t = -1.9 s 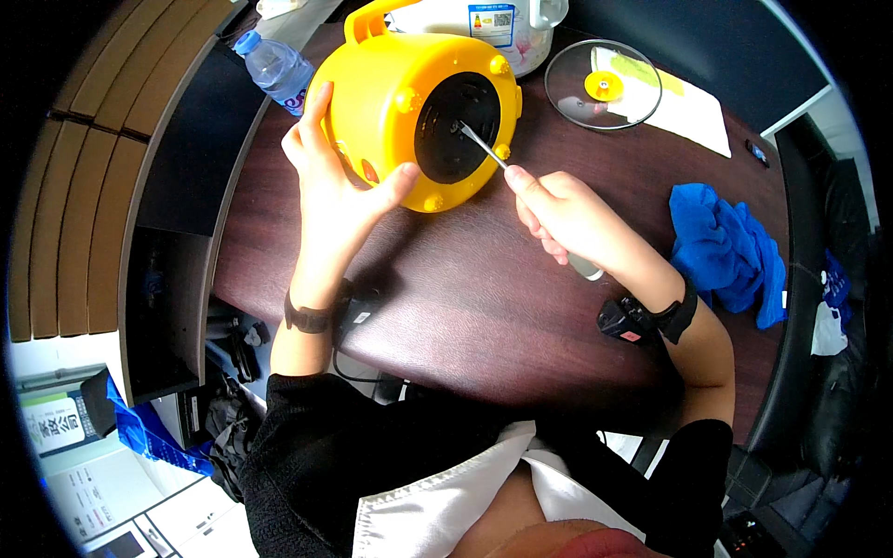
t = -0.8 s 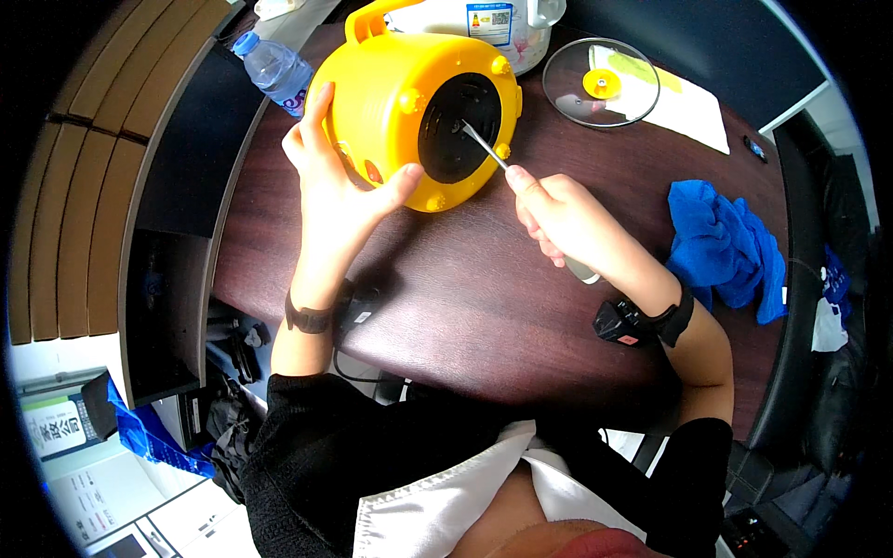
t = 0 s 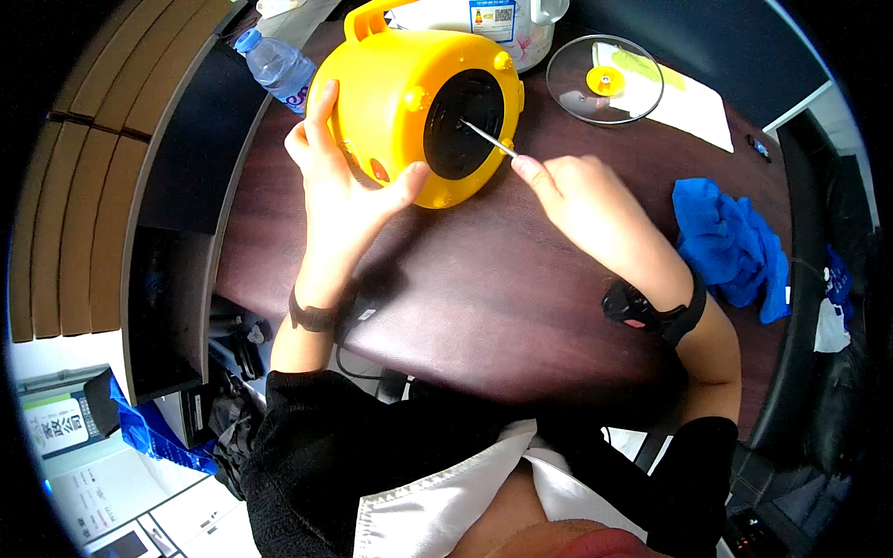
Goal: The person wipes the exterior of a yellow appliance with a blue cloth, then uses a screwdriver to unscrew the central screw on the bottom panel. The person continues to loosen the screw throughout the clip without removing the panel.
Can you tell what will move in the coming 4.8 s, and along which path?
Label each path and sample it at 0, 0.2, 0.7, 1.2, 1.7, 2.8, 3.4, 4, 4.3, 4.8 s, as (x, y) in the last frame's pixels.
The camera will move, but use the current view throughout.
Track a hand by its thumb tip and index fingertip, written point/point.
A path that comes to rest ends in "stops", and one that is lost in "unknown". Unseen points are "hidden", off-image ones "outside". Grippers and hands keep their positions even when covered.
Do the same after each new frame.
flathead screwdriver with grey and white handle: (544, 176) (584, 142) (539, 189) (541, 160) (543, 180) (537, 162) (549, 169) (527, 191) (527, 190) (583, 134)
left hand: (428, 173)/(331, 85) (430, 175)/(338, 83) (409, 158)/(322, 84) (411, 160)/(316, 86) (405, 152)/(315, 84) (411, 158)/(314, 86) (403, 150)/(320, 84) (403, 153)/(321, 85) (413, 160)/(318, 84) (418, 168)/(325, 84)
right hand: (516, 164)/(549, 199) (535, 144)/(567, 142) (510, 158)/(548, 221) (511, 157)/(544, 173) (521, 145)/(535, 207) (507, 154)/(538, 174) (516, 147)/(544, 194) (498, 163)/(527, 217) (499, 163)/(527, 219) (538, 132)/(560, 128)

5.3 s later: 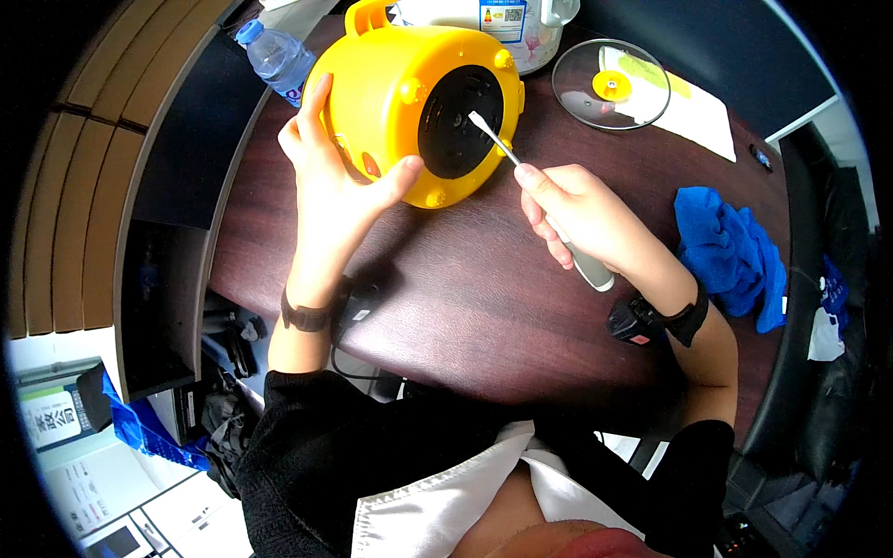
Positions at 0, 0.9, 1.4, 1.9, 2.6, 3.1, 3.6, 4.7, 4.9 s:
flathead screwdriver with grey and white handle: (544, 198) (578, 126) (540, 198) (536, 200) (587, 138) (545, 196) (538, 193) (534, 171) (528, 195)
left hand: (417, 166)/(322, 79) (418, 169)/(323, 80) (415, 166)/(320, 80) (416, 167)/(321, 79) (421, 172)/(325, 81) (416, 168)/(321, 80) (418, 169)/(321, 80) (405, 156)/(315, 81) (403, 153)/(318, 80)
right hand: (518, 166)/(536, 222) (546, 123)/(564, 125) (507, 169)/(533, 220) (504, 169)/(531, 222) (544, 134)/(560, 128) (515, 164)/(533, 217) (509, 172)/(528, 210) (506, 138)/(518, 191) (501, 159)/(519, 212)

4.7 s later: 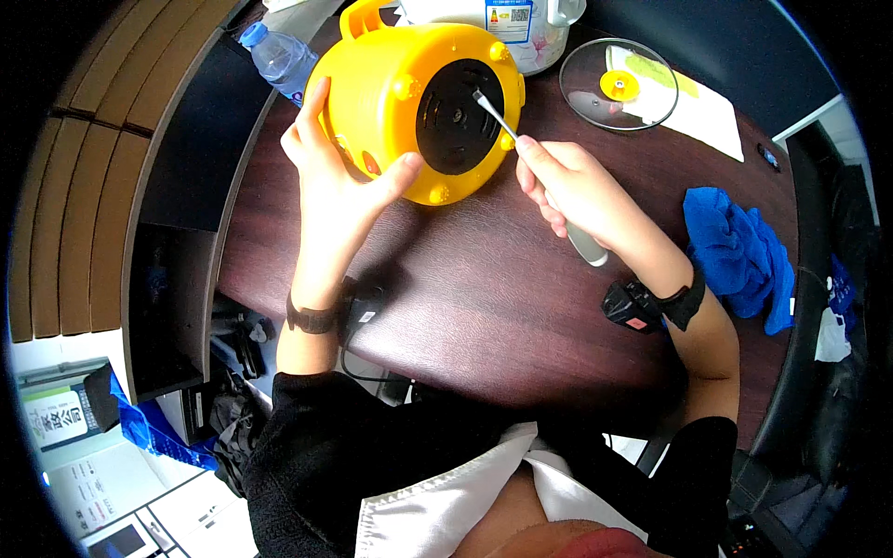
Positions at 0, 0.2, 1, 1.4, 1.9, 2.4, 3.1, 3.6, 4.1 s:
flathead screwdriver with grey and white handle: (543, 173) (537, 198) (538, 195) (538, 195) (537, 196) (589, 139) (535, 194) (537, 198) (580, 100)
right hand: (514, 140)/(527, 193) (510, 161)/(528, 214) (507, 161)/(532, 214) (508, 161)/(533, 214) (506, 160)/(531, 214) (540, 133)/(556, 131) (511, 157)/(524, 208) (505, 162)/(525, 213) (540, 103)/(558, 100)

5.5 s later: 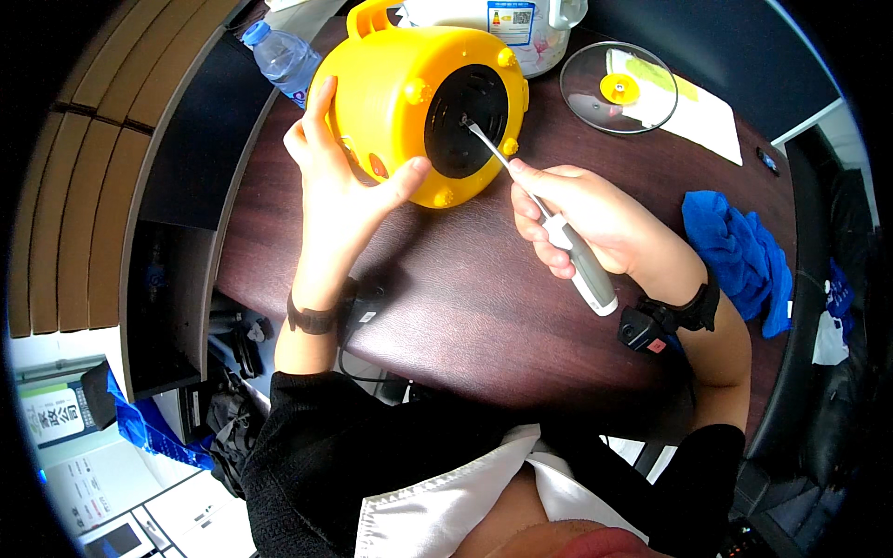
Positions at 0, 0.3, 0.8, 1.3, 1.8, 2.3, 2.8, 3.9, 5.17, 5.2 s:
flathead screwdriver with grey and white handle: (546, 215) (544, 215) (548, 215) (547, 215) (551, 214) (588, 147) (539, 187) (555, 155) (585, 138) (585, 139)
right hand: (514, 162)/(531, 215) (515, 168)/(534, 217) (519, 167)/(539, 217) (519, 169)/(542, 217) (519, 167)/(544, 216) (537, 147)/(557, 139) (514, 152)/(525, 201) (526, 128)/(537, 154) (529, 136)/(556, 130) (531, 136)/(557, 131)

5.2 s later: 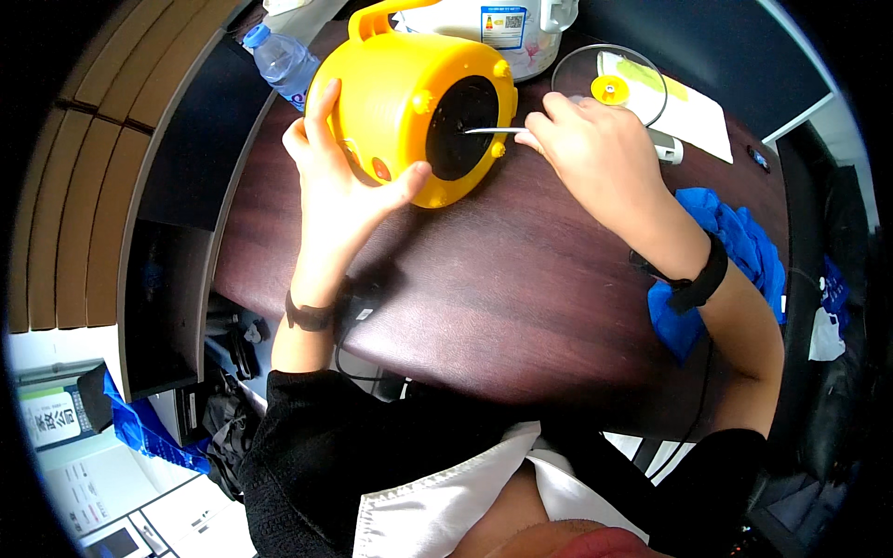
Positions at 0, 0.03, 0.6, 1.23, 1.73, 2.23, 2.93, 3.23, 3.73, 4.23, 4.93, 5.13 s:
flathead screwdriver with grey and white handle: (576, 137) (577, 137) (532, 180) (564, 112) (524, 197) (555, 155) (527, 191) (527, 192) (553, 164) (553, 149) (522, 192) (527, 188)
right hand: (522, 136)/(548, 130) (524, 135)/(549, 131) (496, 162)/(511, 194) (532, 114)/(537, 104) (501, 166)/(503, 200) (516, 148)/(532, 147) (501, 171)/(497, 194) (501, 169)/(496, 194) (513, 158)/(521, 152) (524, 132)/(516, 142) (496, 170)/(487, 190) (497, 169)/(496, 180)

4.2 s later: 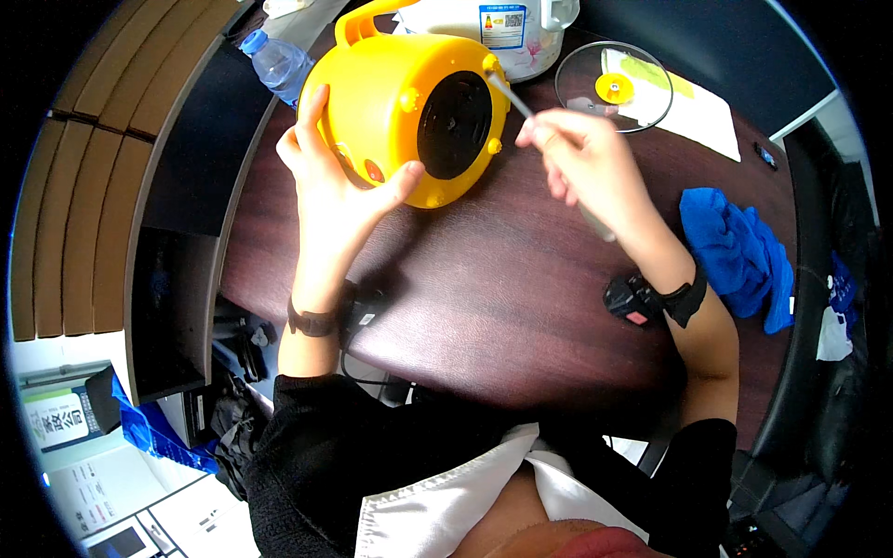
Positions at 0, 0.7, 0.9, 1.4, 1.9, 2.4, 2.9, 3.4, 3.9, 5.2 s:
flathead screwdriver with grey and white handle: (555, 151) (525, 195) (529, 192) (566, 127) (536, 190) (535, 192) (536, 193) (533, 192) (542, 184) (529, 189)
right hand: (525, 134)/(517, 145) (497, 173)/(489, 193) (498, 173)/(498, 183) (530, 130)/(527, 116) (502, 169)/(507, 196) (505, 173)/(509, 190) (505, 174)/(509, 191) (506, 172)/(510, 191) (507, 164)/(515, 174) (495, 170)/(495, 186)

